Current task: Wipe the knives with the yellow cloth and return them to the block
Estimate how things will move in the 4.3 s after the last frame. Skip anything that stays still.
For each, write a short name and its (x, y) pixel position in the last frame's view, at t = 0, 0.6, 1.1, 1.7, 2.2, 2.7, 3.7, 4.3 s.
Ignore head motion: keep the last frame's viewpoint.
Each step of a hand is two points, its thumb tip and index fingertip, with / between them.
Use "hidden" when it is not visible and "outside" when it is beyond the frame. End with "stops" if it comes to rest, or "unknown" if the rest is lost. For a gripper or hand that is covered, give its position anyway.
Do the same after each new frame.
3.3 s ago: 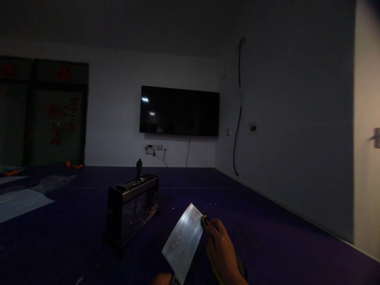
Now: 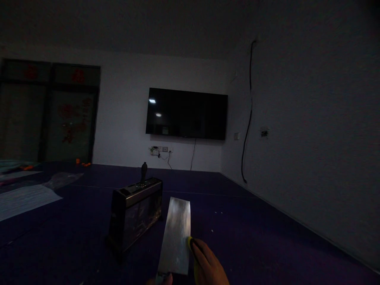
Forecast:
steel cleaver: hidden hidden (173, 236) (177, 240) (181, 244) (176, 240) (180, 241) (181, 242)
yellow cloth: (194, 255) (188, 255) (182, 270) (188, 262) (195, 262) (187, 265) (195, 261) (198, 258)
right hand: (202, 263)/(189, 245) (202, 268)/(186, 249) (195, 283)/(179, 275) (202, 275)/(184, 258) (205, 267)/(191, 248) (195, 273)/(183, 266) (202, 269)/(190, 252) (205, 265)/(192, 246)

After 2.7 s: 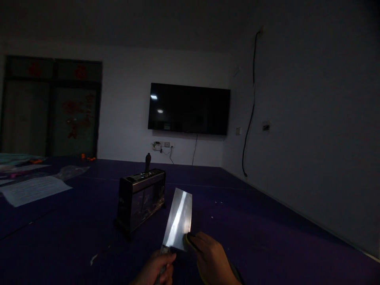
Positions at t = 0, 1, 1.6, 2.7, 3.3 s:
steel cleaver: (178, 221) (182, 223) (183, 224) (181, 222) (188, 230)
yellow cloth: (189, 242) (196, 239) (198, 237) (191, 239) (206, 233)
left hand: (174, 252)/(167, 268) (177, 259)/(164, 279) (176, 258)/(173, 268) (174, 256)/(167, 270) (176, 264)/(169, 272)
right hand: (196, 248)/(184, 243) (202, 246)/(191, 232) (204, 243)/(193, 227) (195, 243)/(187, 240) (212, 234)/(202, 219)

